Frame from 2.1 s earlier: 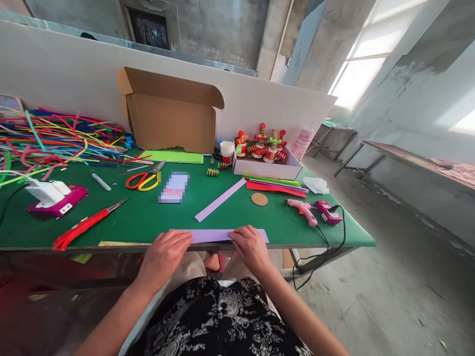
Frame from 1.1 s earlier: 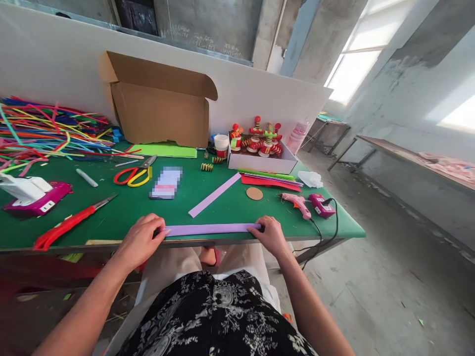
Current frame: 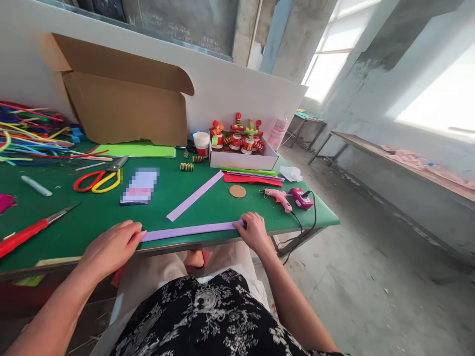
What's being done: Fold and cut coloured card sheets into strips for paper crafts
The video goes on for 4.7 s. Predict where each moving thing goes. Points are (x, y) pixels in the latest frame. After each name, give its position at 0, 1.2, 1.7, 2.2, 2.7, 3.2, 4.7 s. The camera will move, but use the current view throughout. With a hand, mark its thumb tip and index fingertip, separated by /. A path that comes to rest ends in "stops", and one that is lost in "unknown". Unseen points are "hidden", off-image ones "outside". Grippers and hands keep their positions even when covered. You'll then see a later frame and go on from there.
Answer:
left hand: (144, 229)/(131, 242) (142, 229)/(135, 243) (147, 233)/(186, 230) (147, 233)/(186, 232) (150, 234)/(186, 230) (173, 226)/(178, 227) (187, 256)/(188, 229)
right hand: (234, 222)/(240, 229) (237, 219)/(241, 227) (237, 219)/(241, 227) (241, 216)/(240, 217) (188, 254)/(185, 232) (189, 258)/(187, 232) (208, 253)/(205, 231)

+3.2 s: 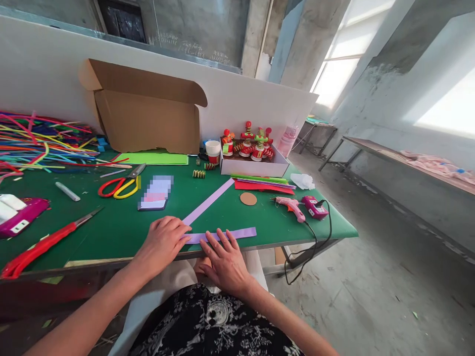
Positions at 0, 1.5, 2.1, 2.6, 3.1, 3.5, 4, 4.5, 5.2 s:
left hand: (186, 233)/(190, 234) (198, 265)/(200, 238) (189, 244)/(193, 230) (187, 249)/(195, 248) (190, 237)/(186, 247) (189, 237)/(186, 247) (188, 236)/(186, 246) (190, 236)/(189, 243) (190, 239)/(219, 243)
right hand: (200, 267)/(198, 240) (219, 263)/(216, 240) (244, 236)/(247, 226) (246, 241)/(242, 241) (247, 234)/(251, 240) stops

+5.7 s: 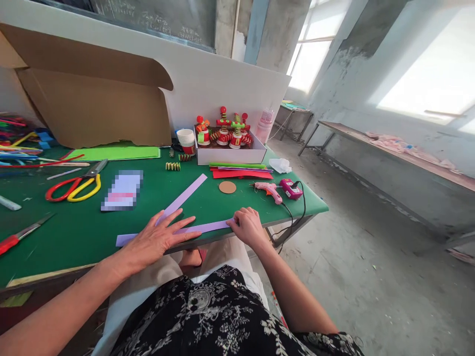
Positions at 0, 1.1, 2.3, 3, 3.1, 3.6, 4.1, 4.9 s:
left hand: (169, 233)/(199, 233) (169, 234)/(199, 234) (172, 234)/(200, 233) (183, 239)/(205, 237) (190, 241)/(204, 239) (195, 244)/(213, 230) (196, 241)/(212, 229) (202, 244)/(211, 230)
right hand: (227, 221)/(235, 226) (197, 264)/(202, 233) (212, 224)/(219, 226) (215, 225)/(220, 224) (215, 225)/(220, 224) (212, 226)/(219, 225) (216, 224)/(221, 222) (201, 256)/(210, 224)

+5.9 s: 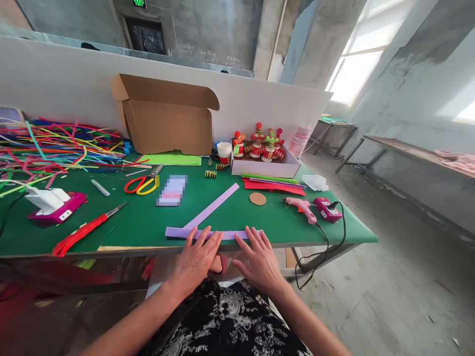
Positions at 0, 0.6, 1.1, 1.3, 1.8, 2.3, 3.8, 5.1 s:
left hand: (207, 249)/(223, 234) (180, 229)/(205, 223) (176, 230)/(170, 236) (175, 228)/(170, 238) (171, 231)/(168, 239) (169, 232)/(167, 241) (200, 256)/(206, 236) (223, 265)/(222, 232)
right hand: (231, 260)/(234, 236) (208, 268)/(212, 235) (210, 267)/(211, 234) (210, 266)/(211, 234) (209, 264)/(214, 232) (208, 267)/(208, 237) unknown

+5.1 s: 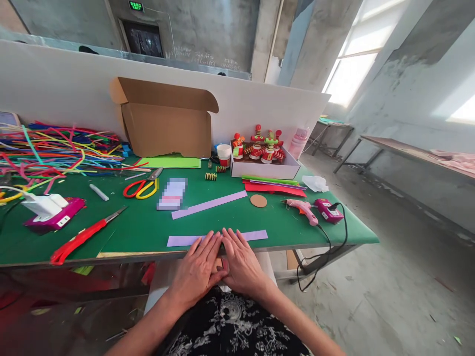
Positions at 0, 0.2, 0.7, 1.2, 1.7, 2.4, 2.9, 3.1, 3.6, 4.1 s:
folded purple card strip: (218, 238) (217, 239) (213, 239) (212, 241) (215, 239) (217, 238) (214, 238) (212, 239) (215, 238) (222, 250)
left hand: (226, 269)/(224, 236) (206, 269)/(205, 238) (176, 271)/(176, 239) (174, 269)/(176, 240) (168, 269)/(172, 241) (208, 259)/(210, 236) (176, 260)/(179, 236) (176, 258)/(173, 230) (203, 262)/(199, 237) (179, 256)/(187, 249)
right hand: (222, 267)/(218, 237) (216, 269)/(217, 236) (174, 292)/(184, 243) (213, 277)/(212, 244) (261, 255)/(257, 233) (214, 265)/(219, 235) (246, 253)/(247, 232) (246, 254)/(247, 232) (247, 253)/(247, 230) (238, 271)/(231, 255)

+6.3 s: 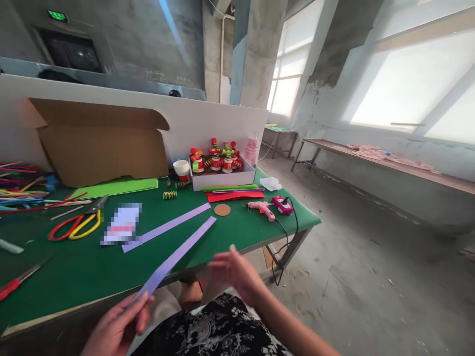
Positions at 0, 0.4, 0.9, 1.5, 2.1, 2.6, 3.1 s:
folded purple card strip: (173, 259) (188, 250) (202, 179) (196, 182) (183, 184) (178, 187) (173, 185)
left hand: (148, 289)/(144, 304) (174, 273)/(165, 301) (183, 178)/(185, 183) (191, 187)/(196, 193) (178, 182)/(181, 195) (180, 185)/(183, 195) (176, 182)/(180, 192)
right hand: (231, 241)/(215, 255) (183, 238)/(174, 251) (197, 170)/(190, 174) (192, 176)/(187, 179) (184, 177)/(177, 178) (186, 178)/(181, 183) (198, 171)/(193, 176)

